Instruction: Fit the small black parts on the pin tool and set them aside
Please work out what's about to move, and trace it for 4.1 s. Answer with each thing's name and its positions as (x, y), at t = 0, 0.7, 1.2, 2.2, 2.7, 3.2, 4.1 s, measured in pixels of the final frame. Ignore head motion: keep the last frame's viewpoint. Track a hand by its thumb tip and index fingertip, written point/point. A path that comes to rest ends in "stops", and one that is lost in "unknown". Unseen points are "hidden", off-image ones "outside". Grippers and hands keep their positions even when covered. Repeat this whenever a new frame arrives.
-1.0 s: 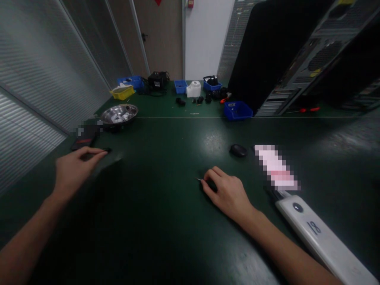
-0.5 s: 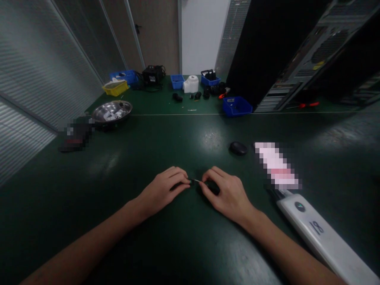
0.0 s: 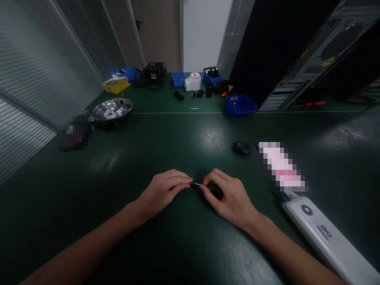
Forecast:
small black part: (193, 184) (195, 187) (199, 180) (140, 162) hidden hidden hidden
left hand: (187, 187)/(194, 183) (189, 190)/(198, 184) (188, 189)/(201, 177) (136, 168)/(140, 158) unknown
right hand: (204, 186)/(205, 188) (201, 189)/(202, 189) (205, 183)/(206, 184) (209, 179)/(211, 182) stops

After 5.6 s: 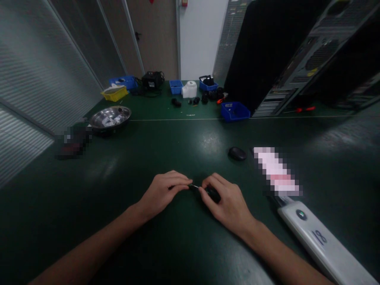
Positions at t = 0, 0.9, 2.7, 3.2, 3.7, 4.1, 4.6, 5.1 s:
small black part: (192, 186) (198, 183) hidden hidden (57, 174) (188, 187) (189, 184) (192, 188)

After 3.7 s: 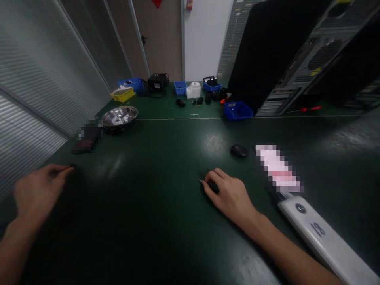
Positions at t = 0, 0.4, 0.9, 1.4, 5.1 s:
small black part: (74, 167) (191, 179) (193, 178) (195, 181) (60, 167)
left hand: (72, 170)/(68, 169) (188, 183)/(188, 184) (192, 181)/(195, 177) (191, 182)/(196, 181) (55, 171)/(58, 166)

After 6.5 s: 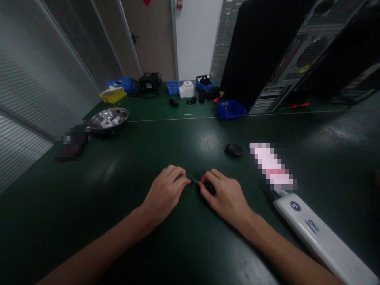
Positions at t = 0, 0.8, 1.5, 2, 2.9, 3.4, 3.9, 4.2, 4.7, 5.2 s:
small black part: (192, 181) (191, 185) (193, 182) (191, 181) hidden hidden hidden (123, 169) (191, 180) (192, 185)

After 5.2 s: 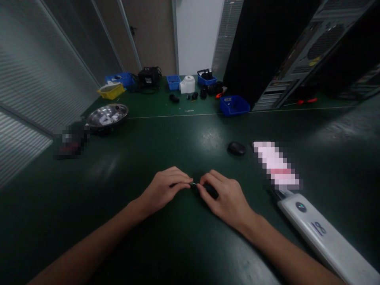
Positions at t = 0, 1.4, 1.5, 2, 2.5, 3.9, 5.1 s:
black-handled pin tool: (207, 188) (208, 188) (210, 188) (213, 183) (212, 183) (207, 188) (202, 196)
small black part: (193, 184) (194, 184) (198, 183) (112, 161) (59, 168) (190, 182) (191, 191)
left hand: (189, 187)/(195, 184) (189, 190)/(197, 186) (192, 191)/(200, 184) (110, 166)/(111, 157) (54, 171)/(56, 168) (186, 188)/(186, 188) (185, 196)/(194, 193)
right hand: (201, 186)/(201, 188) (203, 185)/(204, 187) (205, 183)/(205, 185) (207, 180)/(209, 182) (206, 181)/(208, 183) (199, 186)/(201, 187) (195, 193)/(194, 194)

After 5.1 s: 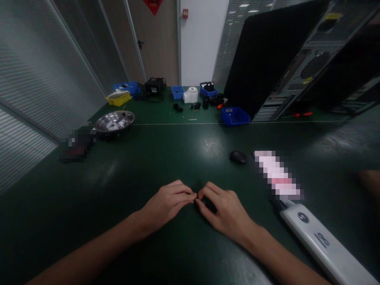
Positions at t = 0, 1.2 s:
black-handled pin tool: (207, 203) (217, 190)
small black part: (196, 198) (199, 186)
left hand: (190, 202)/(200, 200) (192, 197)/(201, 192)
right hand: (200, 200)/(199, 201) (211, 187)/(213, 189)

